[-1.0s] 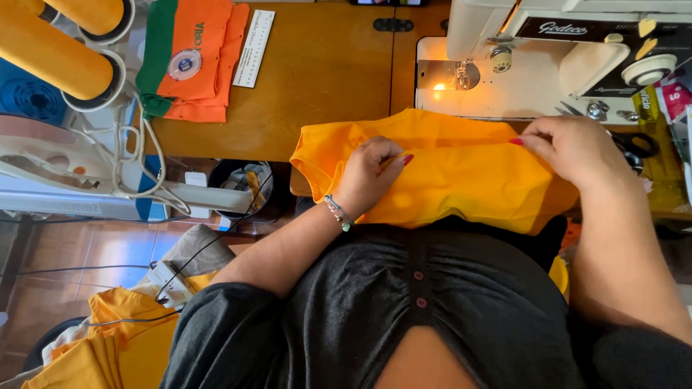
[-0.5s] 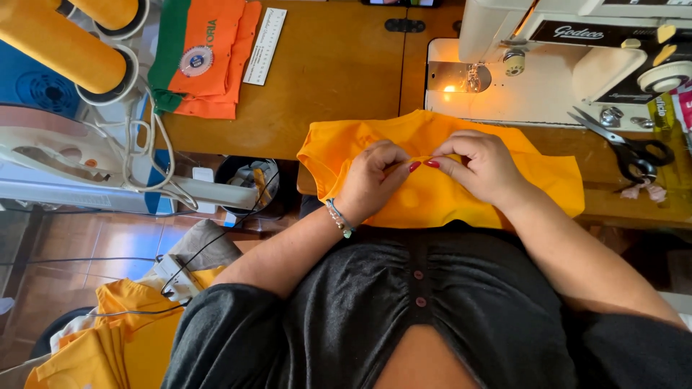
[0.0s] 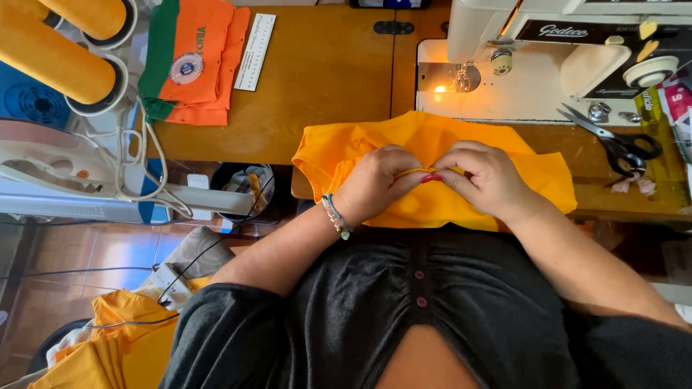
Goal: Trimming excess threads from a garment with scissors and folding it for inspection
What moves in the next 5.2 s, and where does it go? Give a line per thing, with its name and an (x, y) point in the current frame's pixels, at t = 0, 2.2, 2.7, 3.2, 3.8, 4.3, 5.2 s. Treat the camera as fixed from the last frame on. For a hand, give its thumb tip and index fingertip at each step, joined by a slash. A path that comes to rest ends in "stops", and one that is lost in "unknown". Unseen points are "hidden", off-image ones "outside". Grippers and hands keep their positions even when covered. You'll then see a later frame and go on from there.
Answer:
left hand: (423, 174)/(417, 177) (424, 179)/(408, 190) (418, 180)/(418, 179) (421, 179)/(417, 178) (419, 178)/(417, 176) (414, 177)/(415, 180) (412, 180)/(410, 185)

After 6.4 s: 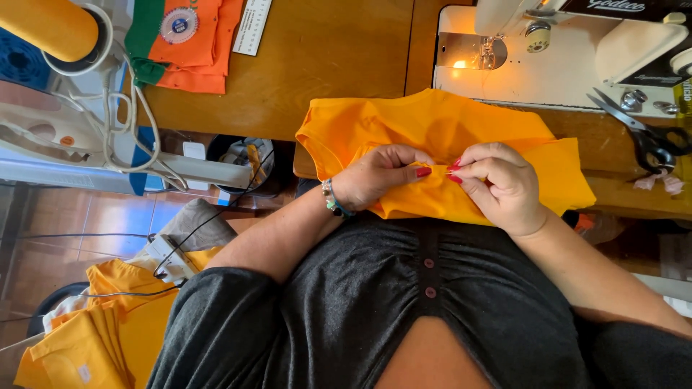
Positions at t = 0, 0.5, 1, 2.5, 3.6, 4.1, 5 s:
yellow T-shirt: (441, 156) (441, 155) (442, 154) (443, 160) (444, 160) (443, 165) (390, 136)
left hand: (430, 170)/(439, 163) (424, 166)/(420, 165) (428, 164)/(421, 164) (430, 184)/(437, 182) (440, 187)/(439, 184) (360, 192)/(342, 177) (280, 68)/(253, 63)
right hand: (453, 171)/(455, 174) (453, 172)/(455, 173) (453, 170)/(454, 176) (461, 196)/(462, 186) (454, 193)/(460, 184) (524, 145)/(518, 135) (492, 102)/(472, 75)

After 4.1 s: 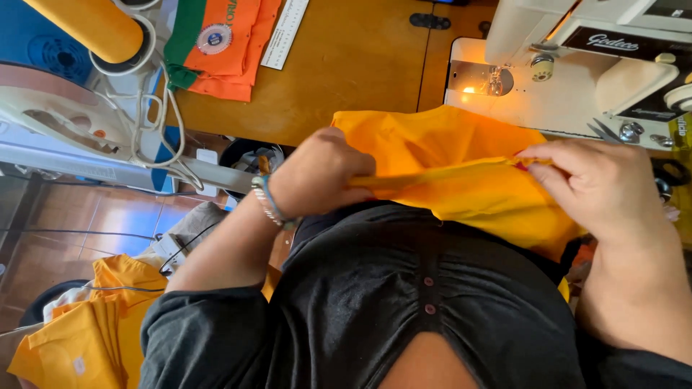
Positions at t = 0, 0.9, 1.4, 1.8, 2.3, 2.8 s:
yellow T-shirt: (454, 175) (408, 144) (435, 97) outside (377, 114) (377, 112)
left hand: (375, 196)/(360, 180) (320, 74)/(296, 68) (365, 84)/(375, 69) outside (346, 169)/(320, 168) (334, 137)/(299, 156)
right hand: (530, 162)/(525, 152) (501, 121)/(484, 96) outside unknown

